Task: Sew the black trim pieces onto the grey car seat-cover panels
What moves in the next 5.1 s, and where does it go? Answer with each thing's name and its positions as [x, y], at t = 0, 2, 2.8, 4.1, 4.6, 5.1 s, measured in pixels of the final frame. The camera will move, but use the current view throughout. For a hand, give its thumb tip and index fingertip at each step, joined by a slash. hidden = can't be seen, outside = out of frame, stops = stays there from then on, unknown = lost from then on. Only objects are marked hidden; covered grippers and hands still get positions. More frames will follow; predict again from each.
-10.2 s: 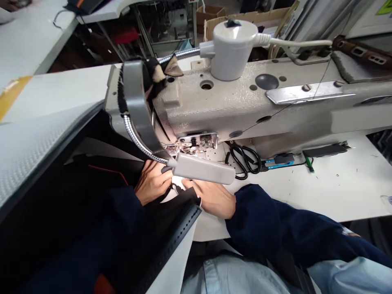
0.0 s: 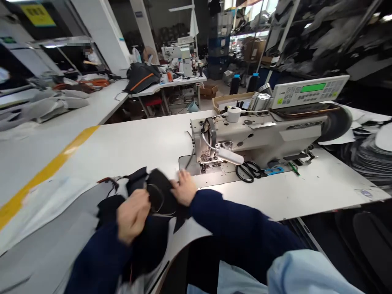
grey and black seat cover: [104, 225] [88, 270] [105, 219] [133, 207] [153, 189] [157, 187]
long grey panel with black trim: hidden [163, 204] [157, 240] [186, 237] [199, 220] [198, 223]
right hand: [170, 193]/[169, 181] [198, 262]/[186, 240] [182, 215]/[176, 208] [202, 219]/[192, 212] [214, 203]/[207, 204] [212, 209]/[206, 208]

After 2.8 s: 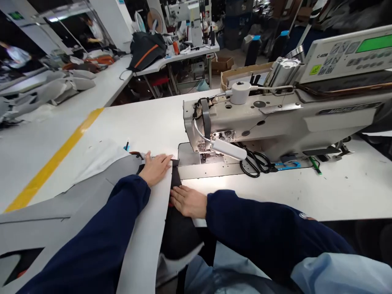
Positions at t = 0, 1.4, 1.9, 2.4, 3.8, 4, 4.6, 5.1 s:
grey and black seat cover: [86, 212] [115, 202] [139, 182] [140, 182] [150, 184] [157, 177] [163, 176] [186, 179]
long grey panel with black trim: [149, 229] [178, 226] [194, 207] [191, 212] [195, 219] [199, 214] [202, 215] [203, 214]
black scissors: [253, 162] [253, 162] [253, 162] [253, 162] [253, 162] [253, 162] [254, 156] [257, 155]
left hand: [168, 164]/[174, 158] [188, 165]/[184, 169] [200, 156]/[199, 157] [207, 166]/[199, 159] [213, 170]/[206, 161] [215, 174]/[209, 164] [215, 173]/[215, 168] [217, 174]/[215, 166]
right hand: [175, 205]/[170, 197] [195, 213]/[186, 204] [209, 197]/[203, 197] [206, 204]/[200, 202] unknown

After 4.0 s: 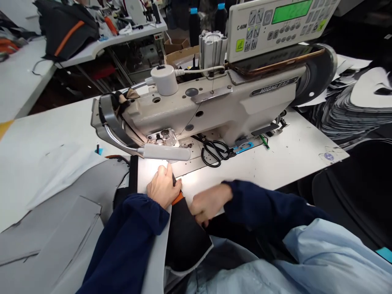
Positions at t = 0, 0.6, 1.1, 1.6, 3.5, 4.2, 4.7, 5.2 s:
grey and black seat cover: [80, 216] [82, 211] [102, 199] [97, 200] [78, 207] stops
long grey panel with black trim: [158, 233] [161, 233] [166, 228] [166, 227] [155, 180] stops
black scissors: [212, 150] [212, 148] [213, 145] [221, 157] [298, 135] stops
blue thread snips: [242, 148] [242, 148] [242, 148] [242, 148] [242, 148] [242, 148] [255, 149] [253, 150]
left hand: [177, 177]/[170, 167] [177, 177]/[177, 170] [180, 177]/[177, 167] [180, 177]/[177, 167] [197, 127]/[196, 127] [201, 150]/[195, 152] [208, 164]/[200, 165] [203, 166]/[201, 175]

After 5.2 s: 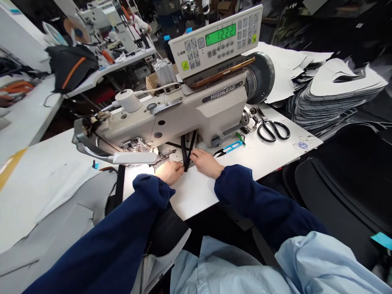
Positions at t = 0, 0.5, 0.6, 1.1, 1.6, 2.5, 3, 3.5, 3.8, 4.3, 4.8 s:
grey and black seat cover: [77, 216] [77, 216] [77, 216] [77, 216] [77, 216] [61, 229] [63, 224] [61, 225] [58, 227] [58, 224] [53, 242]
long grey panel with black trim: [135, 184] [135, 184] [135, 184] [135, 184] [135, 184] [126, 233] [127, 237] [131, 239] [126, 246] [127, 242] [133, 216]
thin black elastic strip: [186, 166] [162, 182] [159, 184] [132, 235] [144, 213] [128, 193] [147, 171] hidden hidden hidden hidden
left hand: [181, 169]/[181, 177] [134, 197]/[138, 198] [126, 194]/[132, 192] [139, 199]/[132, 176] [144, 201]/[146, 178] [125, 191]/[132, 193] [143, 171]/[144, 179] unknown
right hand: [196, 159]/[191, 161] [195, 171]/[184, 170] [185, 187]/[182, 185] [155, 218]/[147, 222] [149, 196]/[153, 200] [158, 212]/[146, 214] [155, 218]/[147, 218] [151, 221]/[147, 218] [151, 213]/[149, 212] [159, 216]/[147, 214] [157, 265]/[152, 239]

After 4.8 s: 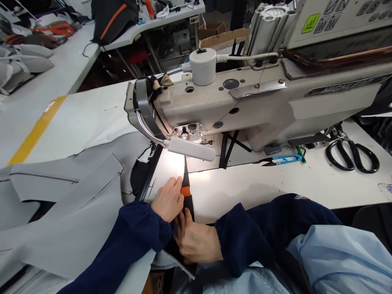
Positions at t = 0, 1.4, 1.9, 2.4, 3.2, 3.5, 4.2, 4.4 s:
grey and black seat cover: [86, 196] [80, 201] [81, 184] [75, 172] [98, 176] [94, 171] [94, 160] [96, 158]
long grey panel with black trim: [158, 196] [169, 194] [168, 176] [164, 166] [172, 172] [173, 169] [169, 162] [167, 157]
left hand: [174, 192]/[180, 178] [175, 199]/[183, 181] [176, 178]/[183, 168] [176, 177]/[181, 173] [177, 205]/[190, 188] [175, 197]/[189, 188] [171, 178]/[186, 174] [170, 171]/[184, 168]
right hand: [176, 252]/[173, 225] [183, 244]/[181, 212] [176, 217]/[177, 197] [179, 194]/[173, 196] [188, 228]/[183, 213] [181, 225]/[177, 206] [173, 199]/[173, 186] [171, 191]/[173, 181]

